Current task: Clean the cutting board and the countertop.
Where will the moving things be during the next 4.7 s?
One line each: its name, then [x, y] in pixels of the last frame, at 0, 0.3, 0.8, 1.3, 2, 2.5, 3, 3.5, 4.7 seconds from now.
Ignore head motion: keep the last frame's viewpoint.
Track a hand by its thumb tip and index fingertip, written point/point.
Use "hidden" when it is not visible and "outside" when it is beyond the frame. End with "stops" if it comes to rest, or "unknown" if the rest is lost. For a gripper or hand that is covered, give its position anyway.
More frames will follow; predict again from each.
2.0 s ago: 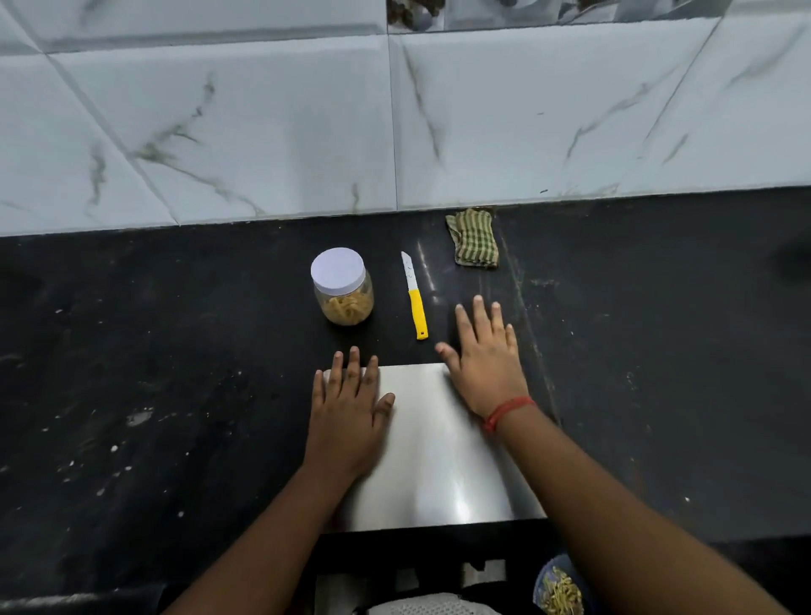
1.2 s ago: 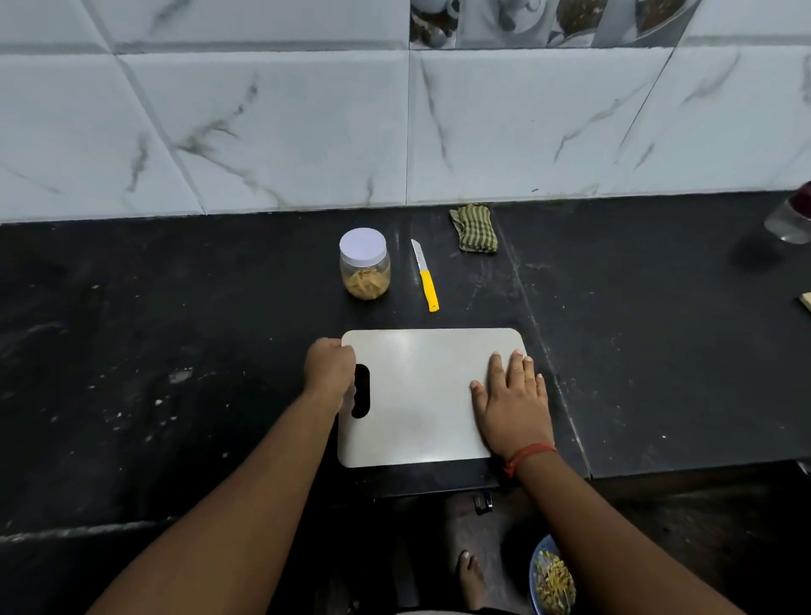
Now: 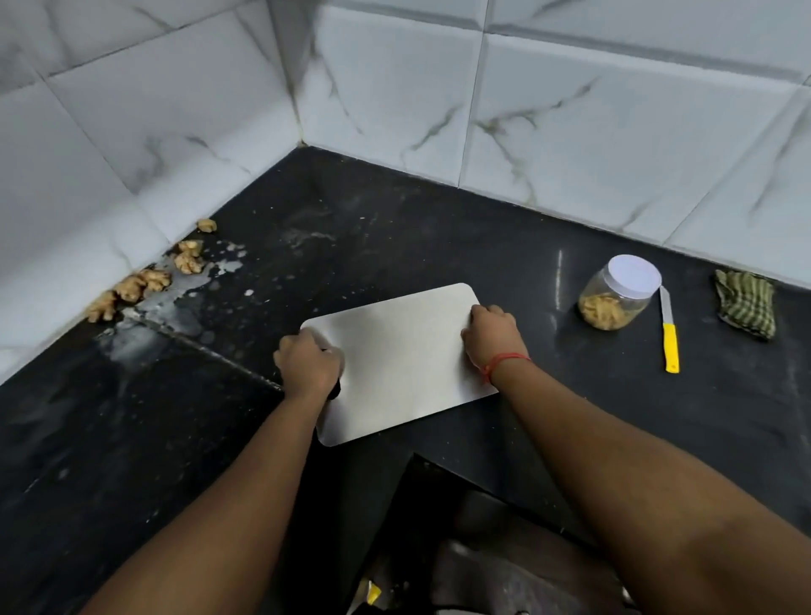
green checked cloth: [746, 303] [746, 303] [746, 303] [746, 303] [769, 308] [746, 466] [737, 475] [794, 539] [781, 396]
left hand: [323, 354]/[317, 351] [339, 355]/[324, 346] [477, 362]/[458, 326] [693, 398]/[678, 360] [680, 377]/[662, 340] [650, 431]/[637, 388] [663, 449]/[646, 394] [717, 495]/[687, 431] [711, 434]/[690, 387]
right hand: [469, 329]/[475, 322] [470, 331]/[475, 322] [526, 339]/[527, 317] [747, 345]/[756, 337] [780, 317]/[779, 318] [736, 495]/[753, 479] [733, 494]/[740, 457] [786, 571]/[793, 520] [770, 408]/[772, 377]

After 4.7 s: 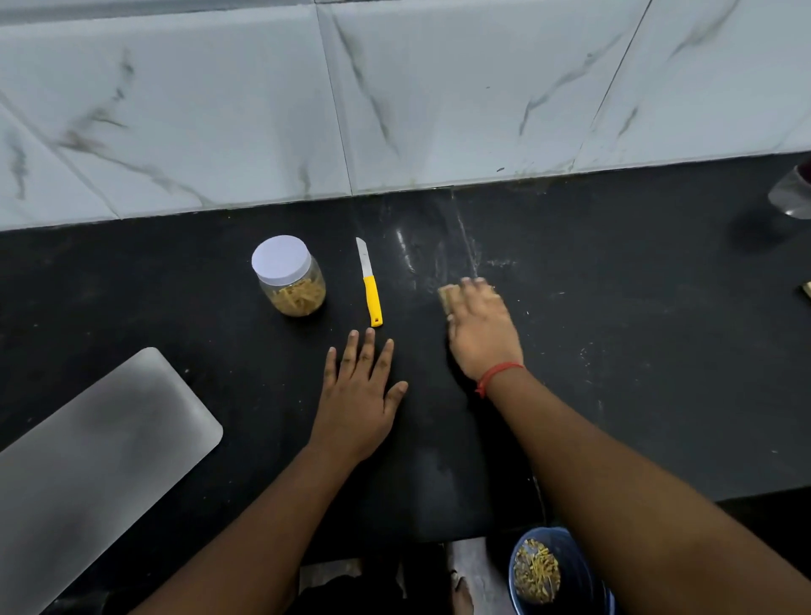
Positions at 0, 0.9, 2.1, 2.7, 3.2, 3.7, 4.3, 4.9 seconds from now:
green checked cloth: [461, 302] [396, 369] [338, 457] [355, 355] [403, 315] [411, 311] [317, 349] [262, 344]
left hand: [400, 381]/[385, 338] [356, 417]/[334, 376] [284, 437]/[273, 389] [261, 409]/[255, 364] [263, 401]/[259, 354] [254, 412]/[246, 366] [220, 432]/[211, 385] [157, 447]/[150, 406]
right hand: [453, 320]/[449, 290] [408, 394]/[389, 363] [342, 505]/[319, 462] [346, 383]/[343, 348] [384, 337]/[392, 307] [396, 328]/[399, 301] [305, 379]/[300, 344] [248, 372]/[235, 342]

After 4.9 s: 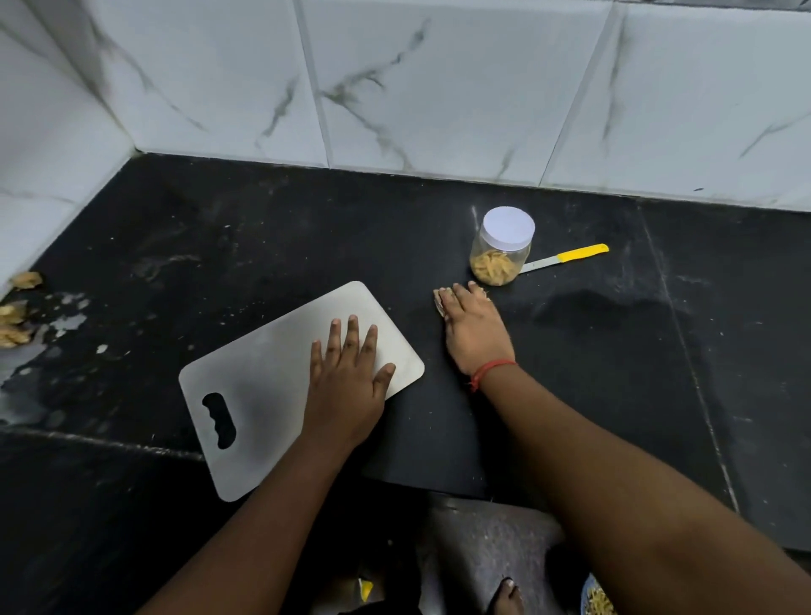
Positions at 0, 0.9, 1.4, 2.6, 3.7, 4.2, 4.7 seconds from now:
green checked cloth: [454, 302] [444, 401] [388, 435] [419, 316] [469, 421] [536, 414] [538, 367]
left hand: [385, 363]/[368, 329] [401, 421]/[376, 373] [356, 445]/[322, 400] [371, 387]/[349, 350] [410, 421]/[389, 380] [434, 443]/[410, 394] [436, 440]/[414, 394]
right hand: [448, 322]/[438, 293] [458, 439]/[438, 400] [405, 480]/[379, 441] [424, 341]/[410, 314] [488, 464]/[467, 421] [546, 464]/[531, 417] [530, 397]/[523, 361]

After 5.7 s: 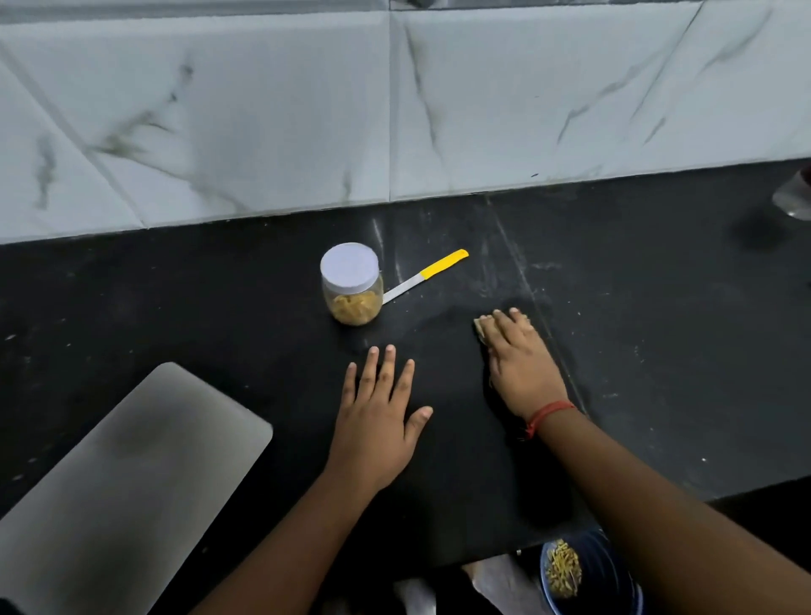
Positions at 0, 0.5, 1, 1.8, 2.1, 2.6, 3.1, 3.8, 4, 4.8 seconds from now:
steel cutting board: [108, 507] [108, 507] [108, 507] [108, 507] [108, 507] [142, 503] [130, 497] [426, 422] [445, 416] [445, 421]
green checked cloth: [495, 330] [513, 304] [474, 207] [484, 218] stops
left hand: [422, 405]/[405, 363] [467, 360]/[444, 329] [473, 342]/[445, 315] [411, 364]/[379, 332] [255, 449]/[222, 408] outside outside [304, 411]/[315, 406] [326, 404]/[331, 406] [332, 390]/[329, 397]
right hand: [503, 351]/[494, 323] [527, 313]/[514, 282] [468, 219]/[465, 198] [438, 303]/[446, 268] [301, 399]/[307, 353] [199, 462]/[222, 419] [203, 445]/[227, 401] [527, 388]/[530, 394] [545, 383]/[554, 391] [540, 388]/[555, 392]

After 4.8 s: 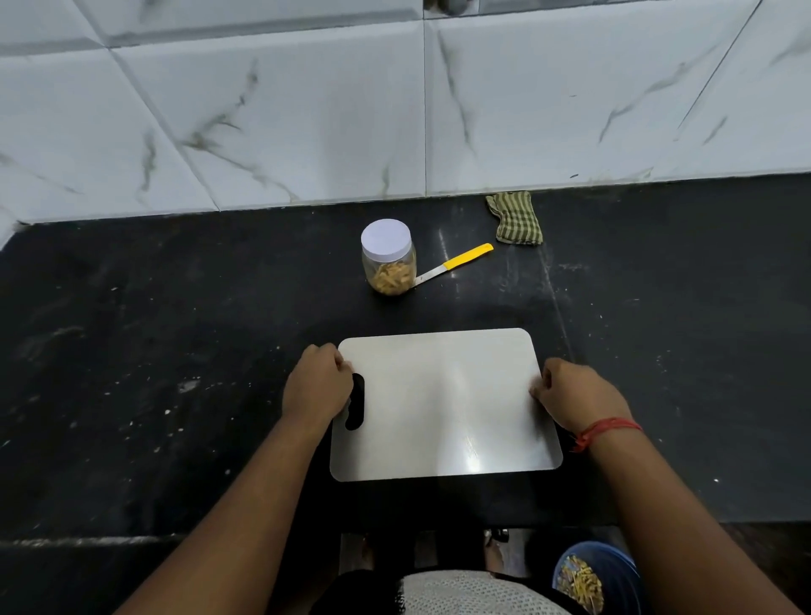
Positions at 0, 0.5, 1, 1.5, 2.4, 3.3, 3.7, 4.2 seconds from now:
clear jar with white lid: [389, 257] [389, 257] [390, 257] [429, 324] [436, 337] stops
yellow-handled knife: [451, 264] [451, 264] [451, 264] [451, 264] [451, 264] [439, 269] [439, 266] [450, 313]
left hand: [341, 359]/[339, 366] [358, 306]/[344, 291] [377, 253]/[368, 236] [414, 326]/[406, 299] [398, 297]/[393, 277] [384, 283]/[377, 268] [367, 270]/[374, 280] [375, 324]/[381, 332]
right hand: [538, 383]/[551, 388] [468, 328]/[478, 321] [418, 275]/[404, 241] [466, 338]/[450, 300] [484, 280]/[478, 258] [481, 276]/[473, 274] [490, 259]/[480, 260] [507, 297]/[500, 298]

